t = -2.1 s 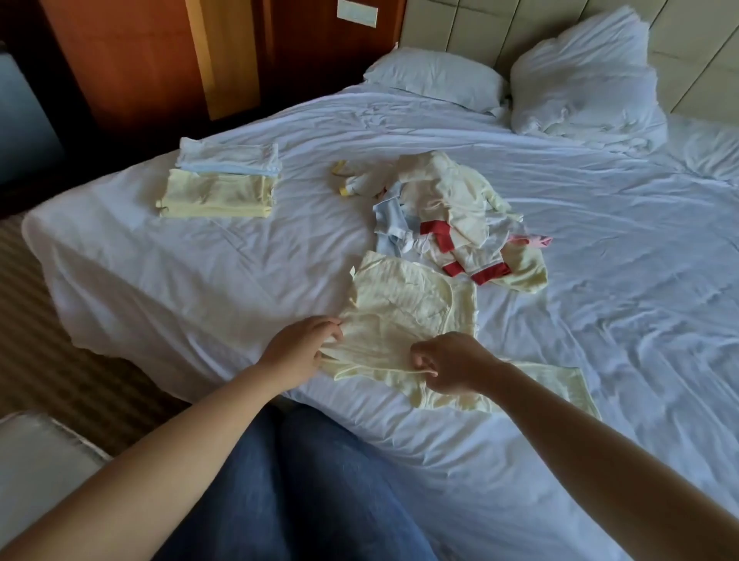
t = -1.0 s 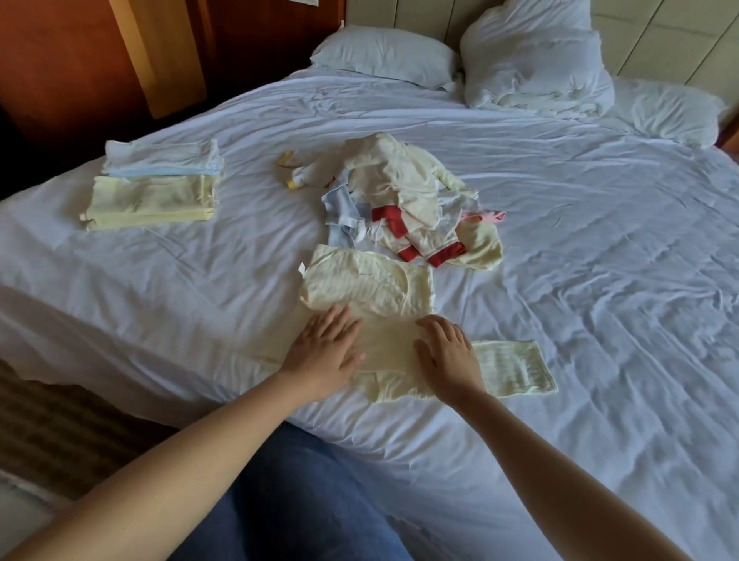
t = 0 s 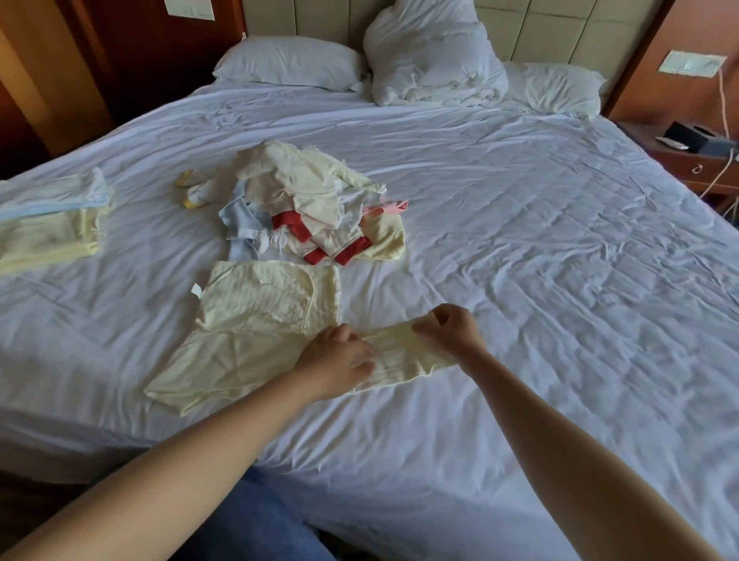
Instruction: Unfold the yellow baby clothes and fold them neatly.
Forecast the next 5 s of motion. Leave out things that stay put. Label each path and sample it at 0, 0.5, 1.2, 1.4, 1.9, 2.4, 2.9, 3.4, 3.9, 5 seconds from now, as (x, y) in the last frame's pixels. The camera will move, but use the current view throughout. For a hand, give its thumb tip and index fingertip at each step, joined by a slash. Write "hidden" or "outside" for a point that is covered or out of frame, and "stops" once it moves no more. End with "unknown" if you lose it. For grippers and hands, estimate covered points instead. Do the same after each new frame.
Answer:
pale yellow baby shirt: (266, 330) (268, 328) (258, 329) (253, 327) (247, 334) (247, 326) (249, 338) (272, 323) (273, 326) (264, 322)
left hand: (374, 363)/(376, 345) (311, 313)/(314, 322) (216, 350)/(221, 328) (218, 373)/(230, 338) (185, 416)/(202, 369) (173, 370)/(181, 369) (182, 314)/(163, 343) (216, 278)/(210, 283) (219, 290)/(205, 279) (178, 343)/(178, 349)
right hand: (415, 326)/(424, 328) (357, 291)/(342, 299) (286, 364)/(282, 333) (286, 379)/(283, 338) (283, 414)/(282, 367) (301, 375)/(287, 363) (316, 319)/(315, 326) (330, 284)/(330, 286) (328, 294)/(337, 283) (333, 337)/(339, 338)

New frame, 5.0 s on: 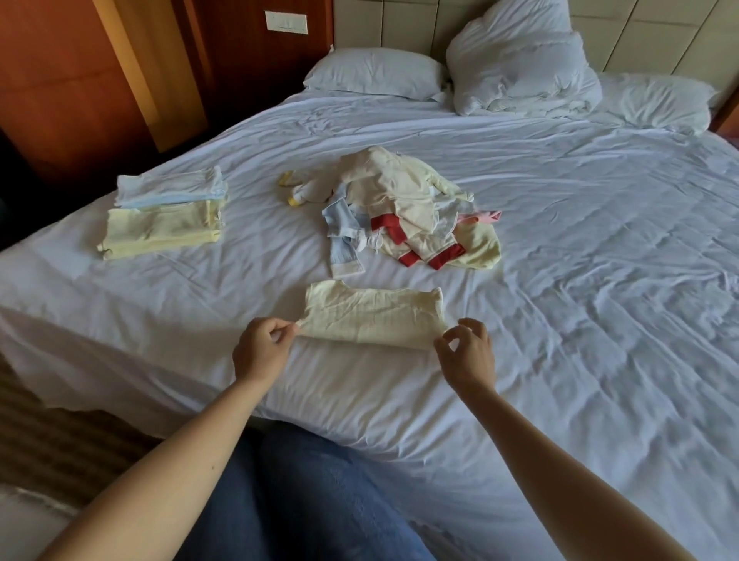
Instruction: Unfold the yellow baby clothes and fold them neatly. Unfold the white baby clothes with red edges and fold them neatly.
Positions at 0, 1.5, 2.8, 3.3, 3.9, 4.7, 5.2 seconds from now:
pale yellow baby shirt: (373, 316) (375, 326) (163, 206) (157, 208) (161, 219) stops
left hand: (297, 326)/(297, 332) (326, 321)/(322, 296) (91, 200)/(103, 181) (98, 205)/(107, 192) (141, 213)/(138, 205) (135, 238)/(135, 230) (217, 246)/(213, 222)
right hand: (437, 338)/(440, 340) (423, 326)/(433, 301) (225, 200)/(212, 179) (210, 194)/(197, 183) (174, 208)/(174, 196) (193, 234)/(189, 222) (252, 247)/(246, 223)

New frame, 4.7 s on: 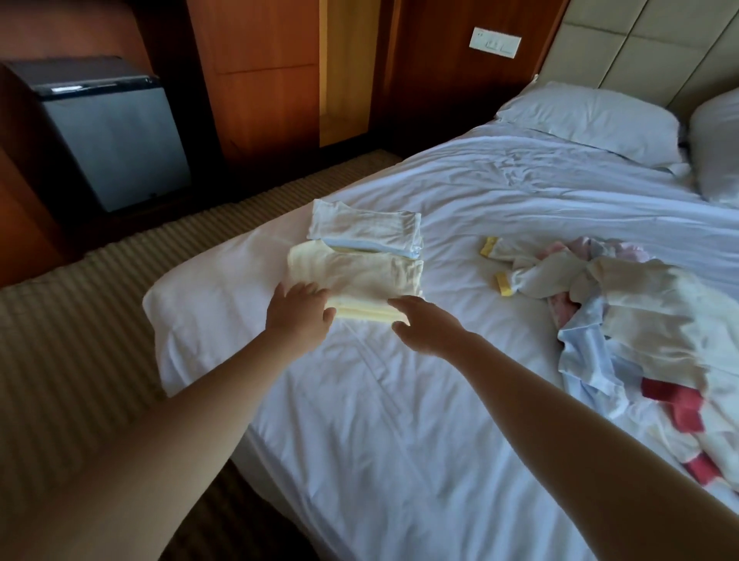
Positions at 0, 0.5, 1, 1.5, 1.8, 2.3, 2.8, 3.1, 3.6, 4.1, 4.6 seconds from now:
white baby shirt with red edges: (667, 324) (667, 324) (667, 324) (667, 324) (643, 320) (666, 410) outside outside outside outside outside
left hand: (331, 304)/(328, 287) (501, 440)/(489, 380) outside (696, 390)/(691, 355) (664, 379)/(671, 345) (679, 404)/(682, 382) outside outside outside outside outside
right hand: (395, 319)/(390, 295) (548, 452)/(533, 393) outside outside (703, 351)/(725, 321) outside/(730, 418) outside outside outside outside outside

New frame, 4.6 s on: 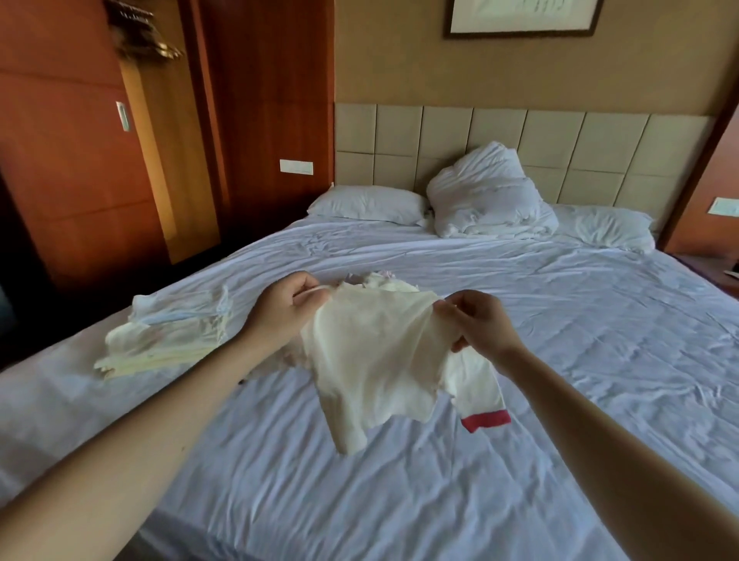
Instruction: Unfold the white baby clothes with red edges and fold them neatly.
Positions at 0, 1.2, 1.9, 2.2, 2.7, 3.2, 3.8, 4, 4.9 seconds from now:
white baby shirt with red edges: (375, 347) (359, 347) (338, 306) (348, 415) (343, 452) (342, 451) (340, 444) (339, 446) (340, 452)
left hand: (329, 291)/(319, 301) (301, 296)/(298, 303) (282, 282)/(281, 280) (288, 452)/(284, 451) (293, 504)/(287, 506) (416, 517)/(413, 477) (388, 462)/(384, 467) (402, 486)/(400, 483) (431, 492)/(418, 444)
right hand: (437, 305)/(441, 314) (430, 316)/(428, 314) (424, 293)/(421, 297) (411, 426)/(408, 431) (412, 498)/(404, 497) (445, 474)/(420, 456) (442, 454)/(434, 446) (461, 464)/(453, 454) (478, 453)/(476, 445)

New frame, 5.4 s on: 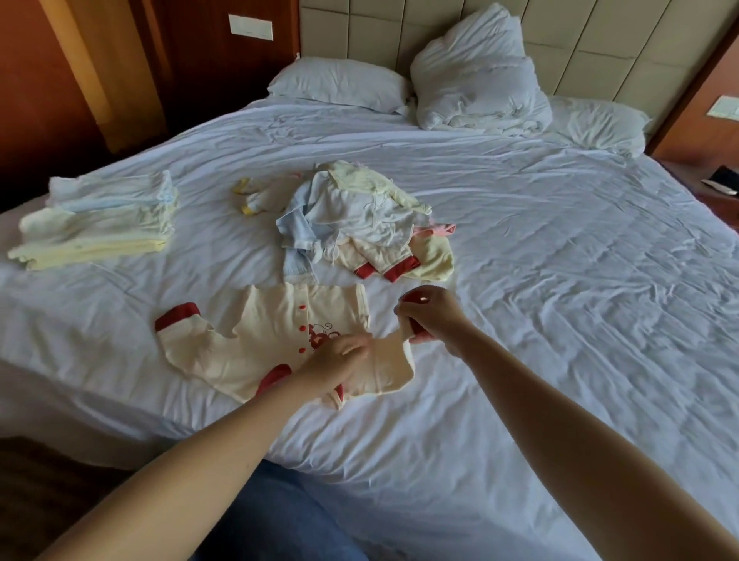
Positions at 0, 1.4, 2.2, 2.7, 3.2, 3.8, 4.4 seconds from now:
white baby shirt with red edges: (303, 340) (295, 338) (280, 348) (282, 348) (287, 363) (302, 347) (300, 346)
left hand: (365, 350)/(377, 342) (284, 378)/(285, 340) (217, 419)/(225, 385) (212, 413)/(225, 389) (219, 408)/(228, 397) (287, 395)/(280, 348) (241, 391)/(262, 368)
right hand: (396, 311)/(399, 304) (317, 384)/(320, 344) (178, 340)/(153, 335) (184, 331)/(155, 325) (240, 305)/(227, 313) (348, 373)/(343, 365) (360, 382)/(335, 366)

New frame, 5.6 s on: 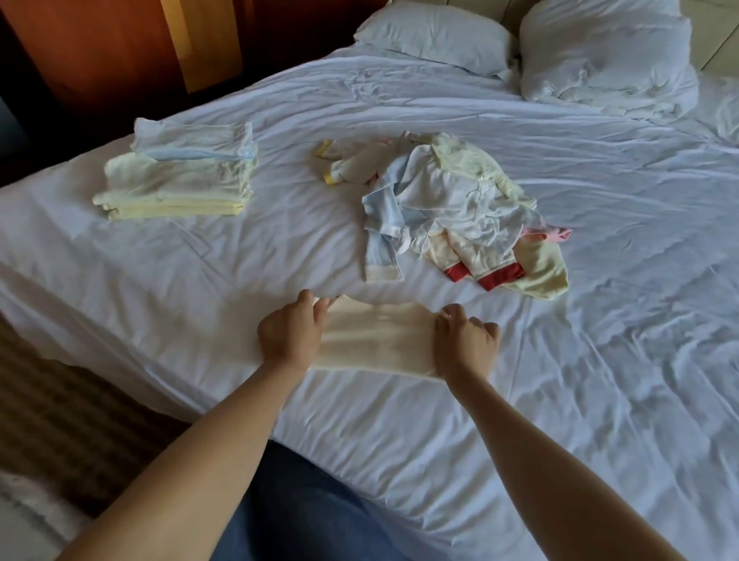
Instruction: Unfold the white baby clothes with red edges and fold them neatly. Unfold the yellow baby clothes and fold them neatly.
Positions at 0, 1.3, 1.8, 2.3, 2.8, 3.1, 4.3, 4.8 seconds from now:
white baby shirt with red edges: (376, 338) (382, 339) (381, 336) (277, 260) (176, 127) (180, 108) (181, 128) (181, 128)
left hand: (322, 299)/(304, 309) (319, 342)/(334, 303) (318, 337)/(336, 309) (204, 265)/(203, 224) (98, 118)/(86, 85) (117, 102)/(109, 79) (171, 163)/(166, 137) (320, 215)/(321, 176)
right hand: (451, 315)/(448, 315) (442, 353)/(441, 321) (441, 350)/(428, 307) (341, 267)/(338, 220) (230, 132)/(230, 97) (223, 114)/(224, 89) (218, 165)/(217, 131) (381, 234)/(384, 192)

